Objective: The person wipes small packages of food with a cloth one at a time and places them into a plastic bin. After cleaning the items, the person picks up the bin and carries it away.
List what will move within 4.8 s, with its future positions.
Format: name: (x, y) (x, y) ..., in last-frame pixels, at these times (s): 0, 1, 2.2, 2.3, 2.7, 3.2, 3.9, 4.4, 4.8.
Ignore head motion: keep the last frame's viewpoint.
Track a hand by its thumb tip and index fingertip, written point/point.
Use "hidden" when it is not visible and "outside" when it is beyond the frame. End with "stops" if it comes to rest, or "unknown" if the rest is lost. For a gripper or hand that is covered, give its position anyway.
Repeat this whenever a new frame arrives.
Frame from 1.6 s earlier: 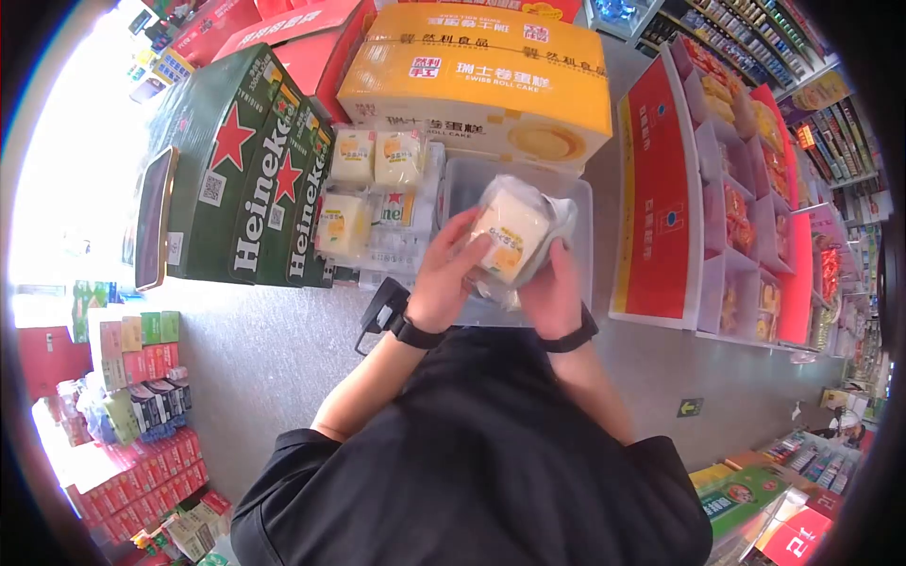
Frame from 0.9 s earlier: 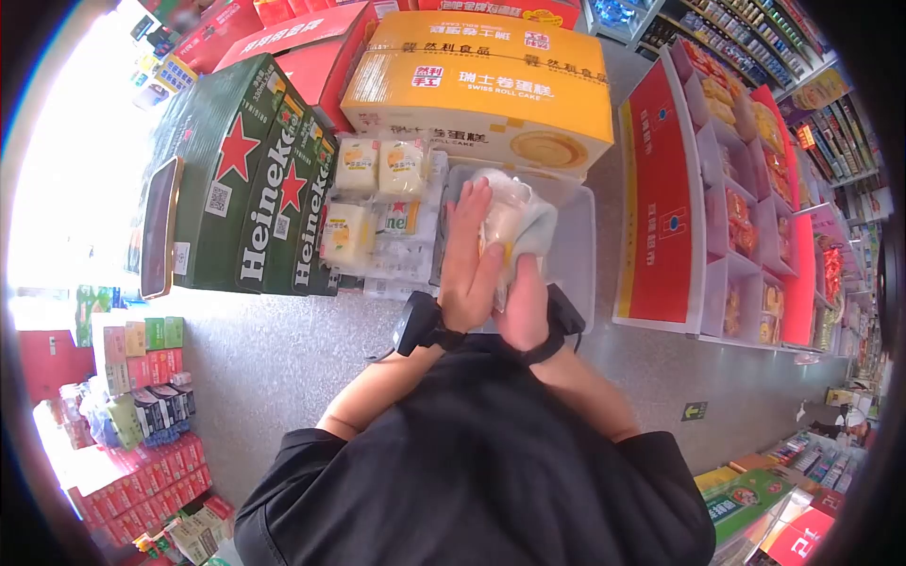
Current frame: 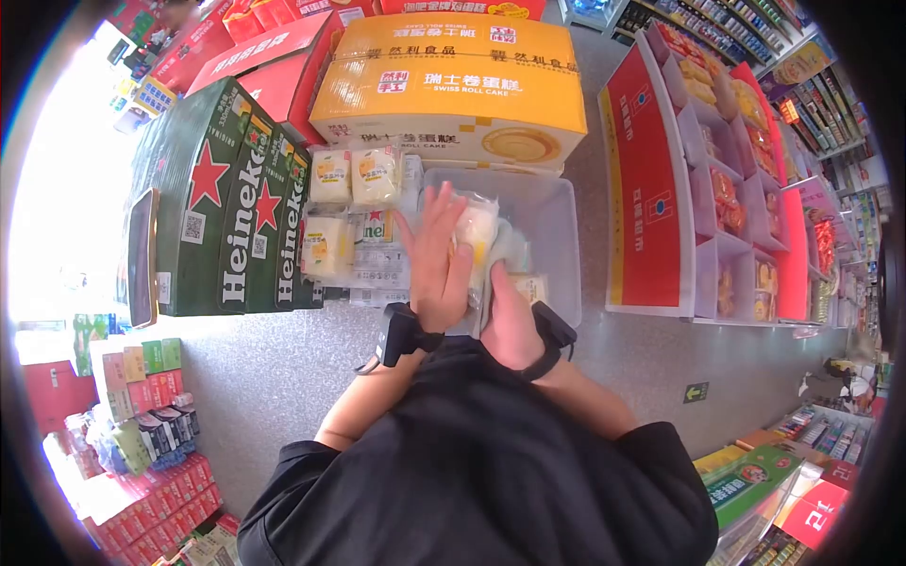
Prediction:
pale gray-green cloth: (507, 252) (508, 235) (497, 236) (488, 255) (516, 201) (498, 275) (479, 252) (505, 223) (465, 300)
wrapped white cake package: (476, 238) (462, 258) (474, 209) (460, 213) (469, 267) (448, 245) (448, 254) (479, 252) (458, 241)
left hand: (466, 246)/(457, 199) (455, 248)/(433, 213) (468, 211)/(466, 179) (449, 199)/(452, 178) (473, 220)/(466, 198) (418, 205)/(445, 200) (424, 206)/(452, 194) (457, 225)/(448, 204) (436, 220)/(436, 200)
right hand: (497, 260)/(467, 243) (487, 246)/(485, 238) (486, 279)/(473, 272) (486, 300)/(476, 303) (495, 253)/(480, 225) (537, 271)/(512, 250) (496, 293)/(477, 271) (532, 222)/(498, 209) (483, 266)/(454, 258)

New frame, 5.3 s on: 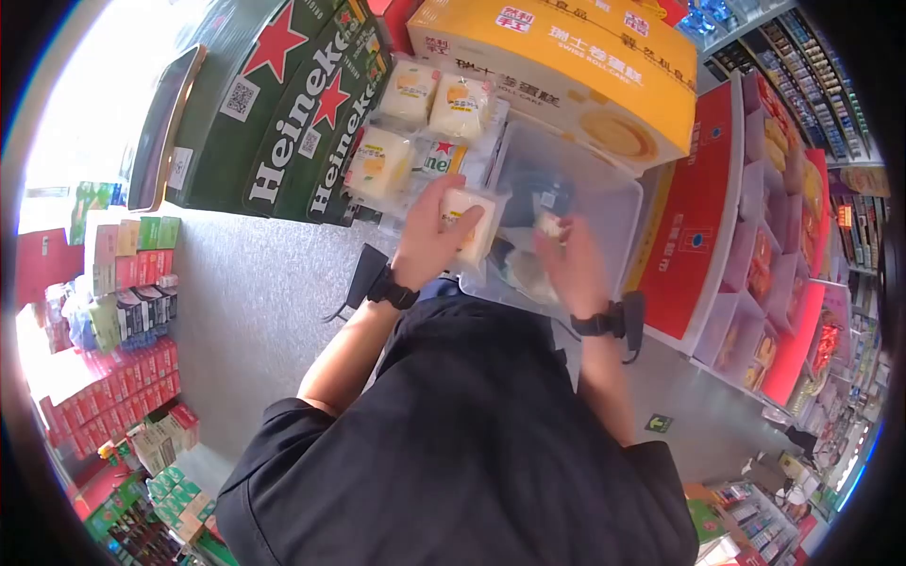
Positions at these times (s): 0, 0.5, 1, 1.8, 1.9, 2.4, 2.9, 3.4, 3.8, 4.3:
pale gray-green cloth: (529, 272) (529, 272) (529, 272) (741, 313) (739, 314) (661, 279) (573, 202) (528, 214) (667, 249) (590, 188)
wrapped white cake package: (469, 224) (448, 189) (436, 172) (432, 181) stops
wrapped white cake package: hidden hidden hidden (563, 235) (563, 232) (571, 238) (537, 239) (536, 223) (535, 209) (560, 208)
left hand: (472, 212)/(463, 181) (438, 236)/(443, 180) (422, 214)/(433, 180) (551, 277)/(560, 248) (552, 278)/(560, 243) (559, 264)/(552, 231) (536, 205)/(563, 199) (503, 174)/(535, 170) (526, 172)/(558, 185) (567, 179)/(536, 120)
right hand: (534, 239)/(553, 231) (458, 198)/(459, 199) (448, 196)/(473, 176) (778, 363)/(774, 322) (769, 360)/(760, 329) (688, 285)/(667, 264) (556, 234)/(558, 201) (541, 287)/(529, 260) (711, 266)/(687, 218) (597, 202)/(556, 173)

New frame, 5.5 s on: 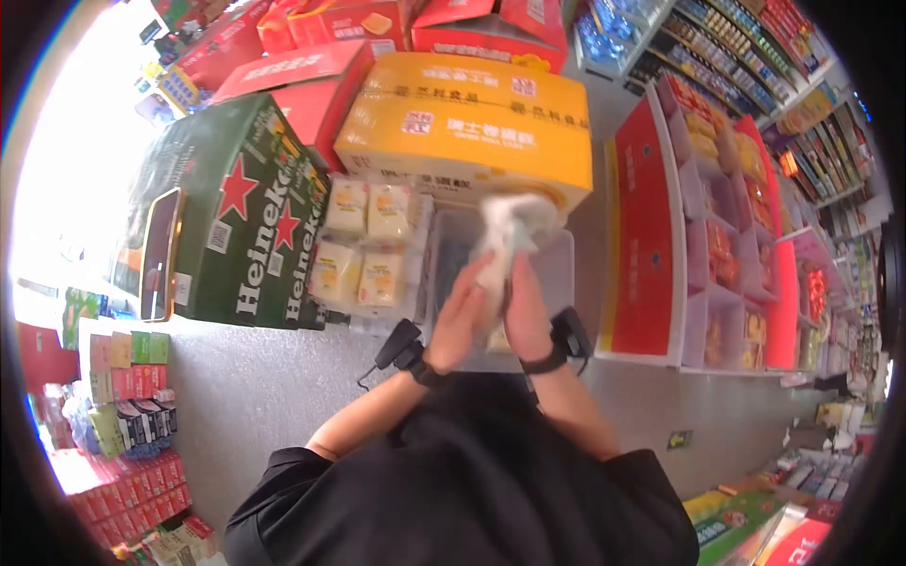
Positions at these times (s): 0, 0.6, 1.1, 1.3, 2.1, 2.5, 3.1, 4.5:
pale gray-green cloth: (512, 229) (477, 302) (491, 268) (508, 296) (514, 289) (506, 293) (513, 262) (456, 311)
wrapped white cake package: (490, 280) (442, 275) (481, 312) (470, 296) (488, 288) (481, 282) (486, 300) (449, 341)
left hand: (477, 287)/(488, 257) (417, 252)/(448, 245) (475, 282)/(490, 269) (458, 273)/(465, 256) (474, 292)/(457, 258) (480, 305)/(462, 260) (483, 309)/(461, 258) (440, 326)/(445, 318)
right hand: (515, 260)/(490, 248) (473, 323)/(470, 293) (504, 243)/(490, 241) (533, 260)/(505, 244) (513, 266)/(488, 261) (503, 276)/(491, 271) (509, 267)/(510, 249) (474, 321)/(473, 293)

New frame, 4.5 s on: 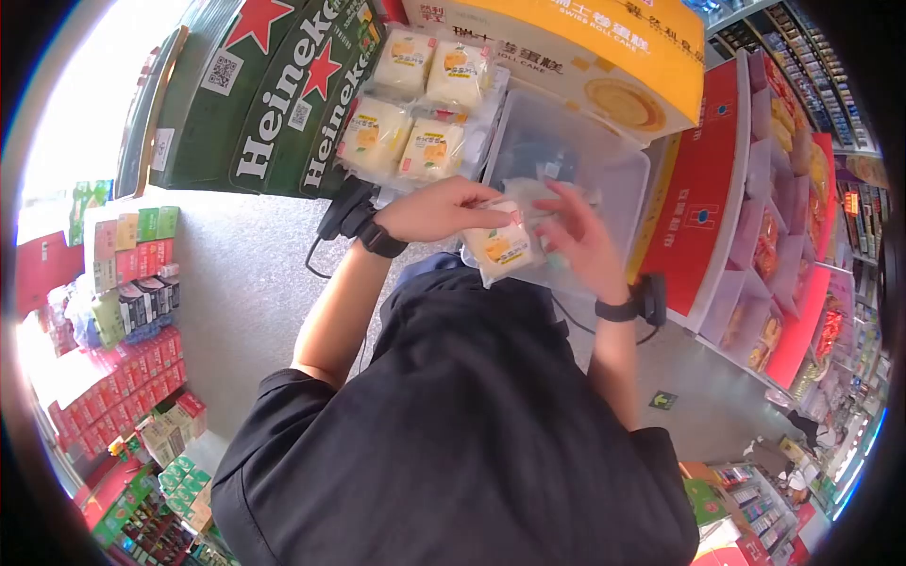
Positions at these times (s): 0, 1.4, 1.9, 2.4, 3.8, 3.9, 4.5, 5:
pale gray-green cloth: (535, 205) (535, 205) (558, 206) (736, 334) (649, 270) (646, 270) (648, 270) (638, 281)
wrapped white cake package: (501, 241) (430, 146) stops
wrapped white cake package: hidden hidden hidden (573, 203) (556, 243) (554, 240) (560, 226) (581, 236)
left hand: (501, 222)/(505, 213) (406, 187)/(413, 147) (539, 264)/(541, 252) (547, 250)/(543, 231) (549, 207)/(582, 206) (543, 206)/(576, 206) (550, 201)/(571, 203) (590, 233)/(588, 191)
right hand: (543, 226)/(545, 192) (543, 158)/(544, 151) (603, 221)/(599, 223) (779, 395)/(795, 383) (576, 246)/(579, 205) (576, 257)/(577, 219) (663, 252)/(634, 221) (593, 246)/(583, 213)

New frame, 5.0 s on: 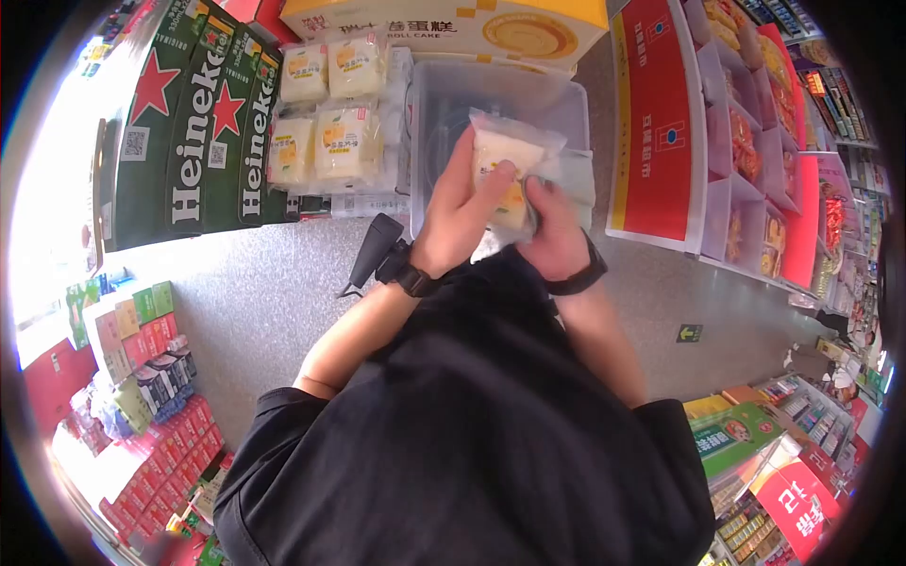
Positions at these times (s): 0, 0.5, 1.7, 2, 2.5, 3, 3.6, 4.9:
pale gray-green cloth: (563, 191) (559, 196) (526, 170) (561, 176) (542, 178) (550, 160) (562, 166) (538, 173)
wrapped white cake package: (507, 173) (534, 178) (481, 146) (505, 154) (489, 151) (510, 187) (501, 169) (469, 213)
left hand: (509, 165)/(498, 125) (522, 184)/(516, 134) (482, 152)/(498, 131) (513, 171)/(489, 147) (490, 155)/(476, 138) (506, 151)/(503, 130) (513, 172)/(496, 125) (486, 186)/(468, 141)
right hand: (523, 179)/(507, 151) (592, 162)/(532, 138) (527, 159)/(517, 140) (527, 179)/(515, 161) (530, 183)/(538, 188) (533, 169)/(525, 135) (542, 140)/(509, 129) (542, 150)/(543, 152)

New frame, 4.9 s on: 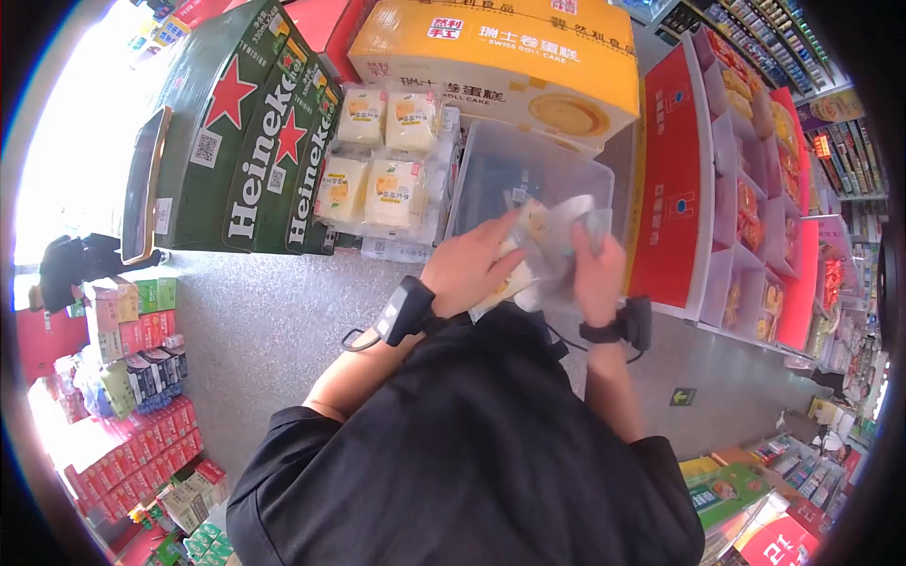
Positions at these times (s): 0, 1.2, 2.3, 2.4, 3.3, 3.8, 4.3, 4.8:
pale gray-green cloth: (566, 248) (583, 213) (591, 232) (587, 234) (504, 236) (448, 239) (448, 239) (502, 232)
wrapped white cake package: (503, 276) (546, 230) (552, 232) (548, 231) (456, 214) (356, 116) (344, 106) (351, 101)
left hand: (522, 255)/(509, 211) (543, 229)/(538, 191) (548, 257)/(567, 192) (546, 261)/(563, 191) (467, 264)/(445, 178) (346, 153)/(340, 131) (347, 149)/(336, 119) (402, 167)/(386, 131)
right hand: (571, 227)/(571, 228) (567, 204)/(545, 185) (558, 237)/(535, 223) (559, 241)/(537, 228) (487, 186)/(496, 160) (378, 106)/(394, 76) (357, 98)/(367, 69) (514, 242)/(517, 218)

